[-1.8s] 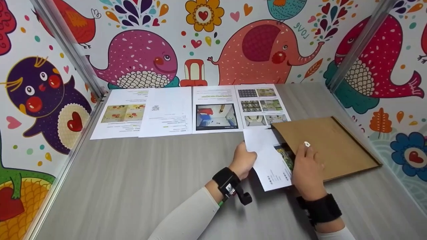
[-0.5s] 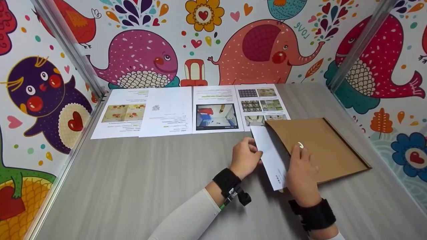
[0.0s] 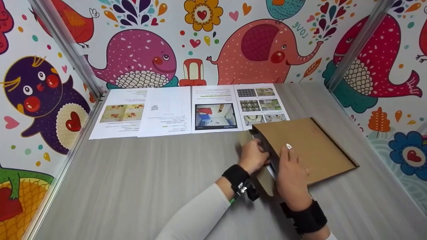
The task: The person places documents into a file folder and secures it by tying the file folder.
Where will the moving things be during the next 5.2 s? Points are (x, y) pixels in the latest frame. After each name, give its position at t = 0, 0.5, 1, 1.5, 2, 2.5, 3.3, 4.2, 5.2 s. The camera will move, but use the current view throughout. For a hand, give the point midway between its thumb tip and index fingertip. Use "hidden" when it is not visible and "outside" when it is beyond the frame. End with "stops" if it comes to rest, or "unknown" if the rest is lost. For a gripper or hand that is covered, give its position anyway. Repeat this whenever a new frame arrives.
brown string-tie file folder: (304, 152) (343, 155) (346, 160) (346, 156) stops
sheet with text and small dark photo: (270, 169) (299, 153) hidden hidden hidden hidden hidden hidden hidden
sheet with six photos: (260, 105) (260, 105) (260, 105) (260, 105) (260, 105) (260, 105) (260, 104) (263, 106) (280, 96)
left hand: (265, 152) (248, 136) (210, 135) (206, 136) (214, 131) (250, 129) (252, 128) (252, 130) (242, 144)
right hand: (286, 159) (316, 162) (295, 162) (266, 136) (272, 120) (279, 123) (279, 122) (281, 120) (279, 127)

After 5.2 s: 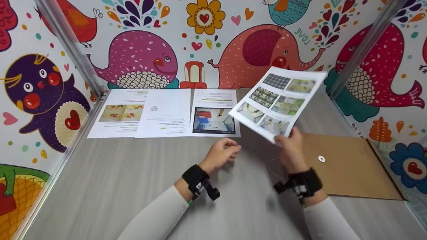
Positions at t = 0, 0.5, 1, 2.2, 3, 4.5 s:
brown string-tie file folder: (344, 165) (344, 165) (344, 165) (344, 164) hidden (320, 133)
sheet with six photos: (278, 102) (250, 119) (247, 124) (234, 119) (237, 126) (238, 126)
left hand: (239, 149) (223, 136) (224, 139) (209, 129) stops
right hand: (277, 133) (246, 153) (236, 159) (306, 169) unknown

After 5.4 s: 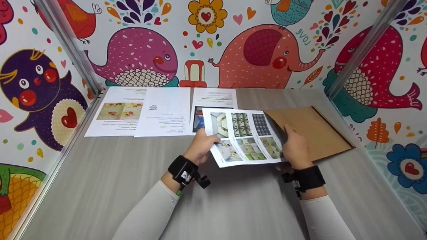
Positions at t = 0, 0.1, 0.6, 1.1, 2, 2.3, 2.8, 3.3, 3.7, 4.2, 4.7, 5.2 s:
brown string-tie file folder: (309, 133) (309, 132) (300, 133) (295, 134) (288, 138) (305, 139) stops
sheet with six photos: (246, 137) (245, 136) (255, 139) (257, 140) (256, 142) hidden hidden hidden hidden hidden hidden hidden
sheet with large black-framed photo: (214, 103) (214, 103) (214, 103) (214, 103) (214, 103) (214, 103) (214, 103) (214, 103) (214, 103) (204, 104) stops
left hand: (221, 138) (220, 137) (239, 142) (256, 142) (252, 141) (247, 137) (206, 126) (198, 126) (200, 127) (204, 134) (205, 137) (201, 126)
right hand: (290, 136) (289, 136) (280, 137) (278, 139) (269, 144) (280, 144) (264, 131) (245, 125) (240, 128) (240, 129) (239, 134) (238, 132)

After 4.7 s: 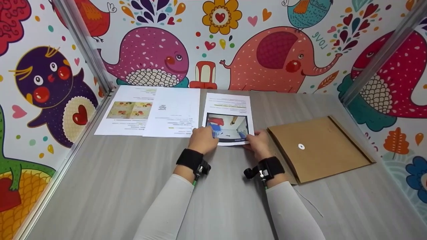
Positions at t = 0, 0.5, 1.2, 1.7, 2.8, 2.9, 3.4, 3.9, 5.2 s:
brown string-tie file folder: (322, 147) (322, 147) (322, 147) (322, 147) (321, 144) (319, 143) (313, 133) (315, 131) (308, 126)
sheet with large black-framed photo: (228, 117) (227, 116) (236, 101) (223, 105) (231, 127) (230, 128) (233, 131) (238, 135) (244, 137)
left hand: (214, 140) (211, 129) (209, 115) (202, 114) (206, 130) (206, 130) (209, 131) (213, 135) (218, 136)
right hand: (249, 139) (248, 136) (241, 129) (227, 133) (290, 157) (290, 156) (287, 146) (294, 139) (298, 132)

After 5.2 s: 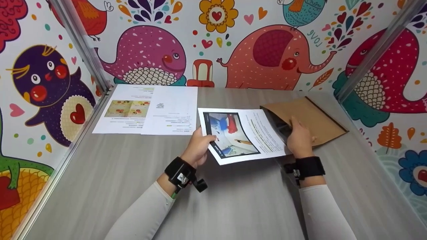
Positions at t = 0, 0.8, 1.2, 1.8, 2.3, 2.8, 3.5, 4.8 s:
brown string-tie file folder: (304, 123) (295, 123) (287, 123) (287, 123) (287, 123) (285, 122) (282, 123) (286, 126)
sheet with large black-framed photo: (242, 133) (245, 132) (257, 134) (262, 135) (260, 135) (257, 135) (255, 132) hidden
left hand: (216, 133) (223, 131) (244, 134) (251, 139) (245, 140) (247, 142) (247, 139) (239, 135)
right hand: (294, 129) (283, 129) (278, 130) (278, 130) (280, 130) (276, 130) (270, 131) (261, 141)

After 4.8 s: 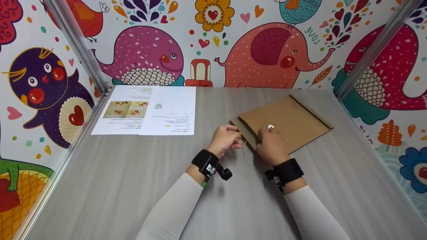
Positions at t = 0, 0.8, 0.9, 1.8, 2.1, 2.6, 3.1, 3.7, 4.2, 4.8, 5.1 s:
white text-only sheet: (169, 109) (169, 109) (169, 109) (170, 111) (173, 109) (182, 108) (196, 110) (197, 114) (198, 118) (190, 115) (183, 108)
left hand: (237, 135) (148, 126) (148, 126) (153, 127) (158, 122) (172, 125) (178, 124) (178, 123) (179, 128) (168, 120) (164, 113)
right hand: (259, 140) (209, 137) (204, 134) (191, 137) (190, 139) (186, 143) (186, 145) (186, 149) (192, 150) (264, 126) (265, 138)

